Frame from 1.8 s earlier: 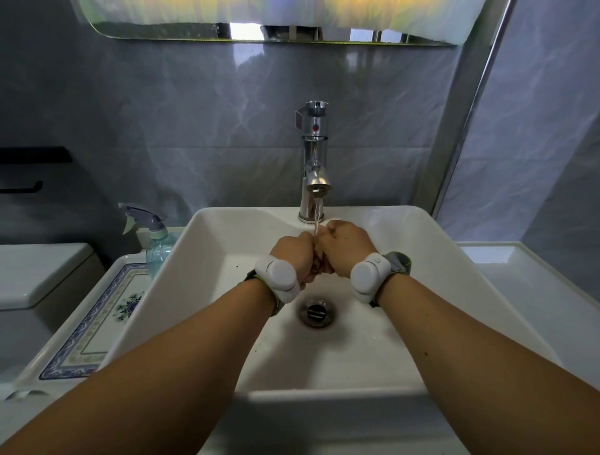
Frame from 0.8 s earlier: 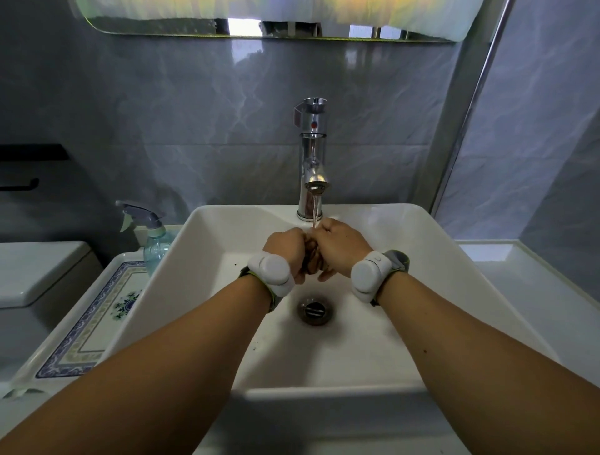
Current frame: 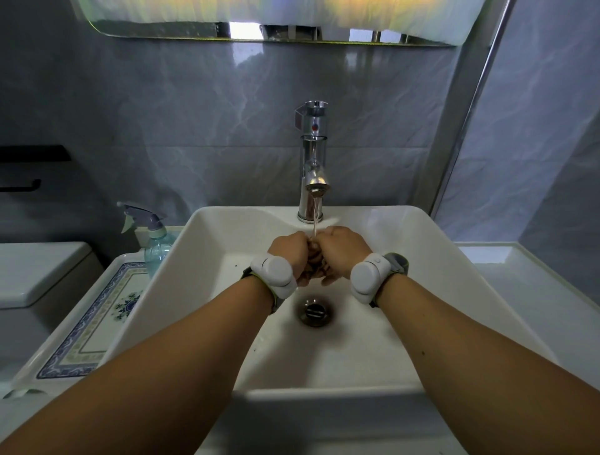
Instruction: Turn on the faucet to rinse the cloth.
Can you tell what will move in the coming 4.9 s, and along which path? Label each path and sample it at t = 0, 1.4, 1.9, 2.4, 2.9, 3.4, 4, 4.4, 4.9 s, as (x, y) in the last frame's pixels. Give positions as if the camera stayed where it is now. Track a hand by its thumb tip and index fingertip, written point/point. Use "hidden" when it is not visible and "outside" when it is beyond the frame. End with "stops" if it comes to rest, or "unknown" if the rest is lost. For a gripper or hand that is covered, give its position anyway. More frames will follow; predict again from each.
left hand: (302, 245)/(314, 256) (305, 237)/(315, 264) (300, 241)/(319, 257) (305, 252)/(311, 263) (309, 242)/(322, 266) (299, 246)/(314, 260) (301, 248)/(308, 254) (299, 234)/(323, 256) (307, 247)/(318, 265)
right hand: (320, 234)/(315, 251) (309, 223)/(308, 235) (310, 228)/(315, 245) (323, 232)/(319, 247) (307, 223)/(311, 241) (313, 232)/(315, 249) (321, 230)/(321, 245) (304, 228)/(311, 241) (310, 223)/(310, 240)

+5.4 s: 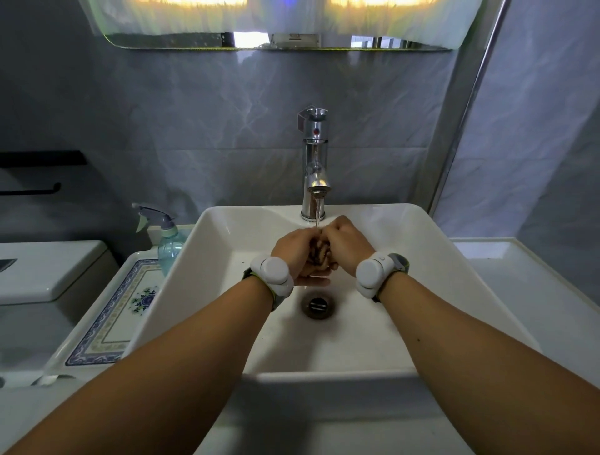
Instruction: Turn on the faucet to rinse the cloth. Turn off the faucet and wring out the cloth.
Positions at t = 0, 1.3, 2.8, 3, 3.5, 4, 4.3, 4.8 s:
brown cloth with dark lattice pattern: (320, 254) (322, 232) (322, 236) (319, 244) (323, 257) hidden hidden hidden
left hand: (319, 235)/(328, 247) (326, 241)/(323, 221) (327, 238)/(323, 225) (329, 236)/(330, 230) (318, 225)/(323, 234) (310, 231)/(313, 256) (310, 263)/(311, 268) (306, 249)/(311, 262)
right hand: (324, 229)/(324, 233) (338, 177)/(336, 164) (331, 209)/(327, 224) (325, 214)/(317, 232) (325, 231)/(320, 254) (326, 237)/(321, 261) (322, 248)/(324, 260) (325, 237)/(325, 257)

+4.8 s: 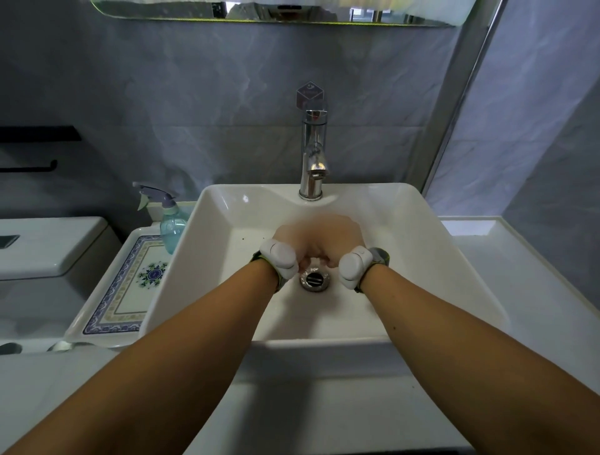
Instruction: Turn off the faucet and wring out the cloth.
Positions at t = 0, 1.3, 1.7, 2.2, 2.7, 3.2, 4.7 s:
left hand: (304, 227)/(309, 239) (307, 224)/(310, 241) (300, 239)/(305, 244) (302, 236)/(321, 255) (314, 208)/(317, 231) (331, 214)/(315, 239) (302, 248)/(302, 249)
right hand: (322, 216)/(322, 236) (328, 213)/(323, 240) (320, 223)/(322, 228) (321, 225)/(323, 237) (325, 226)/(315, 240) (325, 230)/(320, 244) (320, 218)/(321, 229)

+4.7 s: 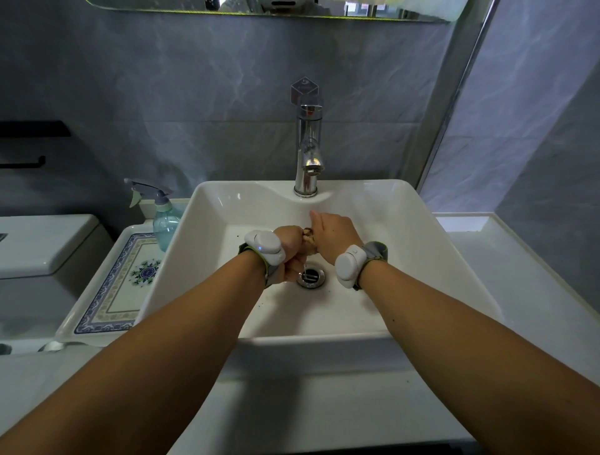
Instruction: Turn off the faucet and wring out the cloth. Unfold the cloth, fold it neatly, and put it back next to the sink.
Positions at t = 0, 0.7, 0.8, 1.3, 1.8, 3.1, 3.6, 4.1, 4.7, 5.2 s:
brown cloth with dark lattice pattern: (308, 242) (310, 233) (313, 233) (315, 233) (326, 240) (323, 216) (321, 213) (327, 193) (330, 189) (329, 176)
left hand: (297, 245)/(297, 246) (307, 208)/(302, 240) (309, 209)/(302, 236) (274, 187)/(287, 206) (295, 173)/(294, 171) (309, 116)/(293, 130) (296, 154)/(286, 139) (307, 123)/(265, 145) (251, 149)/(256, 133) (233, 99)/(228, 91)
right hand: (316, 214)/(316, 226) (323, 195)/(317, 240) (328, 192)/(324, 241) (321, 220)/(334, 240) (329, 243)/(326, 228) (340, 139)/(337, 131) (368, 133)/(358, 124) (392, 90)/(387, 93) (435, 80)/(432, 74) (454, 102)/(438, 104)

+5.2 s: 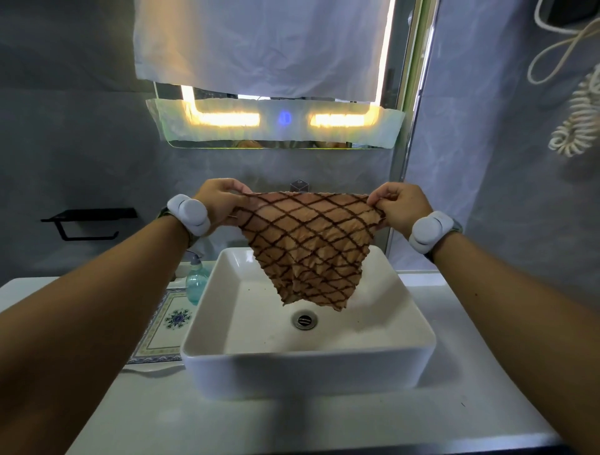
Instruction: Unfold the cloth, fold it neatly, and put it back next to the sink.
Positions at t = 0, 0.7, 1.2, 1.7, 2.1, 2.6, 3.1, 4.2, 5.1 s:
brown cloth with dark lattice pattern: (310, 244) (303, 257) (307, 277) (314, 269) (314, 276) (302, 262) (308, 258) (311, 247) (318, 257)
left hand: (256, 204)/(253, 199) (268, 196)/(258, 196) (302, 210)/(291, 199) (309, 206)/(314, 204) (319, 222)/(319, 208) (298, 204)/(307, 195) (285, 202)/(295, 198) (288, 184)/(293, 185) (322, 241)/(322, 231)
right hand: (380, 202)/(368, 205) (357, 211)/(350, 206) (324, 209)/(322, 210) (315, 209)/(321, 206) (312, 209)/(319, 210) (336, 231)/(335, 235) (337, 217)/(338, 211) (337, 204)/(325, 201) (341, 198)/(336, 202)

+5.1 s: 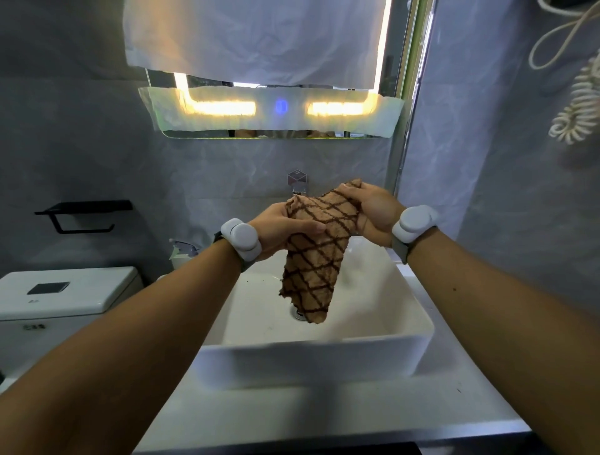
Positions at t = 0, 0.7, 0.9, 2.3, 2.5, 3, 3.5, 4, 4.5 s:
brown cloth with dark lattice pattern: (317, 248) (314, 248) (317, 243) (303, 243) (306, 246) (282, 256) (220, 262) (163, 286) (148, 312)
left hand: (320, 231)/(320, 221) (311, 212)/(314, 217) (303, 217)/(311, 221) (292, 214)/(297, 225) (298, 232)/(297, 233) (262, 246)/(256, 219) (197, 259)/(208, 245) (137, 289)/(153, 263) (126, 315)/(144, 290)
right hand: (339, 187)/(334, 192) (333, 223)/(331, 207) (333, 228)/(330, 209) (328, 215)/(334, 216) (317, 223)/(329, 212) (305, 247)/(298, 228) (239, 258)/(234, 240) (183, 284)/(184, 265) (163, 306)/(167, 292)

